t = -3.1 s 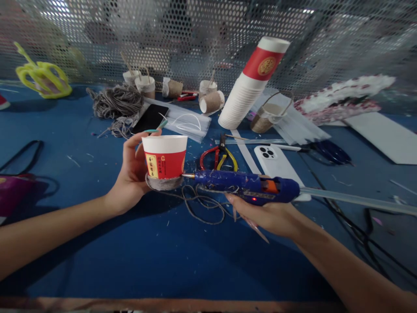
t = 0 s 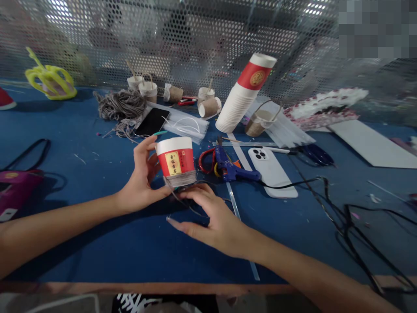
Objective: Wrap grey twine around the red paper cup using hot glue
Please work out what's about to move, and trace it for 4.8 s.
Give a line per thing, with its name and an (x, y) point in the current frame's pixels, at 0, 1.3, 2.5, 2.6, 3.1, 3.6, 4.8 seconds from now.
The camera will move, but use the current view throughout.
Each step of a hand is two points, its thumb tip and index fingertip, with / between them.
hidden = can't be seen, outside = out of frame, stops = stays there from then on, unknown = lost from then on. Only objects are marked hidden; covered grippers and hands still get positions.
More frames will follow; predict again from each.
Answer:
red and white paper cup with twine-wrapped base: (177, 162) (181, 171) (182, 170) (182, 170) (183, 171) (184, 173) (185, 176)
strand of grey twine: (189, 205) (210, 198) (212, 200) (212, 200) (214, 200) (214, 202) (212, 204)
left hand: (175, 189)/(159, 140) (175, 193)/(174, 154) (175, 192)/(172, 144) (175, 192)/(174, 146) (175, 193)/(170, 170) (175, 195)/(169, 173) (172, 197)/(171, 174)
right hand: (174, 225)/(174, 202) (209, 177)/(216, 195) (211, 179)/(218, 199) (210, 181)/(218, 200) (211, 182)/(219, 202) (212, 183)/(220, 204) (210, 190)/(218, 208)

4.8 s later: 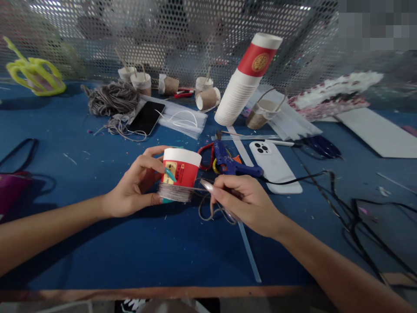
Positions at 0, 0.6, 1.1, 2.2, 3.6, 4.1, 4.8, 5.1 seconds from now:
red and white paper cup with twine-wrapped base: (179, 174) (180, 175) (180, 177) (176, 182) stops
strand of grey twine: (210, 203) (208, 206) (204, 207) (193, 195) (206, 195) (204, 199) (202, 201) (201, 201)
left hand: (166, 197)/(163, 173) (166, 201)/(164, 169) (166, 209)/(164, 152) (174, 209)/(174, 156) (177, 206)/(162, 162) (176, 204)/(154, 187) (172, 197)/(167, 188) (171, 199)/(167, 191)
right hand: (206, 189)/(216, 209) (203, 190)/(213, 208) (204, 194)/(212, 210) (191, 196)/(195, 204) (188, 204)/(201, 164) (187, 206)/(194, 187) (187, 207)/(193, 193) (188, 206)/(192, 194)

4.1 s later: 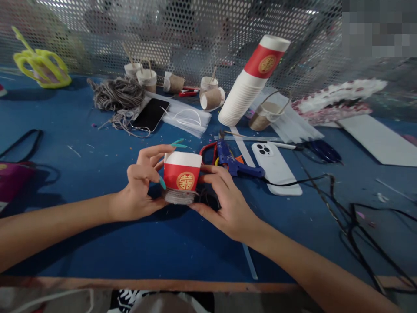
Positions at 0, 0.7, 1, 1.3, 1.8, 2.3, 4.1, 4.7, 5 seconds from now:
red and white paper cup with twine-wrapped base: (182, 177) (181, 178) (181, 178) (179, 175) (178, 173) (172, 160) (179, 163) stops
blue hot glue gun: (229, 161) (229, 161) (229, 161) (229, 161) (229, 161) (229, 161) hidden (238, 182) (236, 182)
strand of grey twine: (206, 197) (203, 199) (203, 199) (192, 198) (176, 210) (193, 209) stops
left hand: (179, 200)/(159, 181) (175, 193)/(172, 183) (174, 194)/(172, 186) (178, 194)/(164, 164) (179, 197)/(166, 162) (175, 184)/(159, 149) (176, 185)/(170, 145) stops
right hand: (190, 202)/(197, 184) (190, 203)/(196, 190) (191, 203)/(195, 190) (194, 208)/(198, 209) (189, 244)/(179, 234) (242, 161)/(241, 141) unknown

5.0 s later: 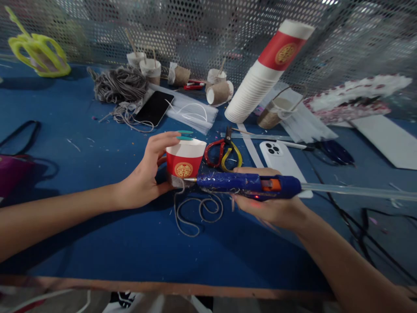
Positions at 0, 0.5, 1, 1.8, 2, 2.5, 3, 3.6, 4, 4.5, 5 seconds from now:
blue hot glue gun: (248, 184) (247, 185) (250, 185) (254, 183) (254, 183) (257, 182) (259, 182) (260, 182) (261, 181) stops
left hand: (179, 186)/(178, 143) (178, 186)/(179, 143) (180, 185)/(181, 143) (181, 187)/(176, 140) (180, 186)/(175, 140) (179, 185)/(173, 139) (179, 183)/(171, 138) (179, 185)/(169, 136) stops
right hand: (229, 195)/(241, 196) (228, 193)/(242, 195) (229, 193)/(242, 197) (233, 192)/(251, 195) (235, 192)/(250, 195) (236, 189)/(254, 193) (239, 189)/(262, 192) (240, 189)/(260, 195) (242, 190)/(261, 191) (242, 190)/(262, 193) (243, 191)/(264, 194)

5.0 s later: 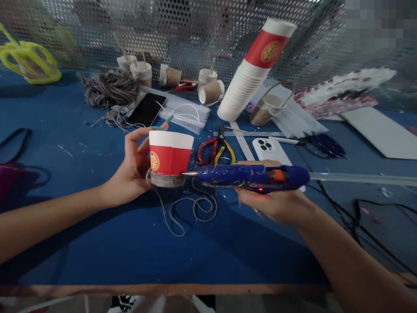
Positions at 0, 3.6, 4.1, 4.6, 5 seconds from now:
red and white paper cup with twine-wrapped base: (170, 158) hidden hidden (149, 144) (170, 161)
blue hot glue gun: (252, 177) (254, 180) (251, 181) (265, 158) (241, 162)
right hand: (233, 188)/(252, 189) (237, 193)/(247, 195) (234, 194)/(245, 194) (241, 163)/(253, 166) (241, 182)/(250, 159)

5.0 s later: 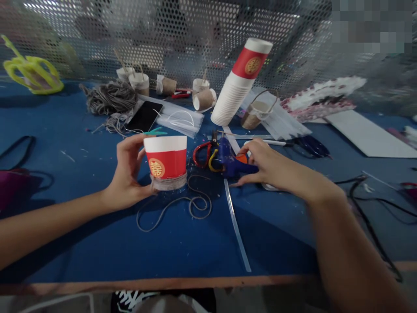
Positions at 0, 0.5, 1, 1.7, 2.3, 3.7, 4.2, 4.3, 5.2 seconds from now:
red and white paper cup with twine-wrapped base: (167, 162) (169, 162) (167, 161) (172, 166) (173, 163) (176, 164) (178, 166) (179, 166) (181, 169)
strand of grey twine: (183, 203) (183, 203) (176, 200) (195, 198) (197, 199) stops
left hand: (166, 188)/(147, 139) (173, 182)/(164, 141) (166, 181)/(164, 141) (168, 183)/(175, 147) (168, 182)/(170, 136) (168, 186)/(166, 170) (166, 191)/(170, 174) (166, 192)/(170, 173) (170, 195)/(169, 159)
right hand: (233, 182)/(241, 160) (164, 223)/(165, 194) (174, 210)/(186, 230) (198, 181)/(210, 205) (201, 176)/(215, 203) (204, 173)/(219, 199) (201, 175)/(216, 199) (200, 176)/(216, 198) (199, 178)/(211, 198)

